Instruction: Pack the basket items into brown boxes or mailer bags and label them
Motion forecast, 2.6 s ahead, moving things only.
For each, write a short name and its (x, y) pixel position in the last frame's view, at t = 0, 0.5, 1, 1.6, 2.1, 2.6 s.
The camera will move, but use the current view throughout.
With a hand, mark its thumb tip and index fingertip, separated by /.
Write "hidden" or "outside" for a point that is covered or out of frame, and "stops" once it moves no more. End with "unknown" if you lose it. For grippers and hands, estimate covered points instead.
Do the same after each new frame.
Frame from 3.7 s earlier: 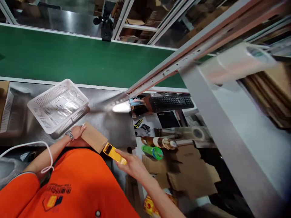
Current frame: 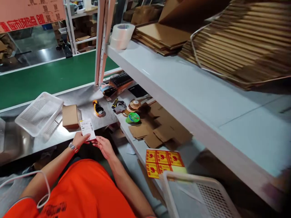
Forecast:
white shipping label: (88, 129) (92, 132) (94, 134) (108, 143) (114, 146) (96, 132)
left hand: (92, 134)/(90, 135) (96, 136)/(95, 137) (96, 139)/(94, 137) (102, 139)/(99, 139) (111, 140)/(106, 142) (87, 137)/(88, 141)
right hand: (96, 136)/(94, 138) (100, 141)/(98, 140) (101, 141)/(99, 143) (170, 172)/(163, 176) (153, 161)/(148, 161) (89, 137)/(90, 137)

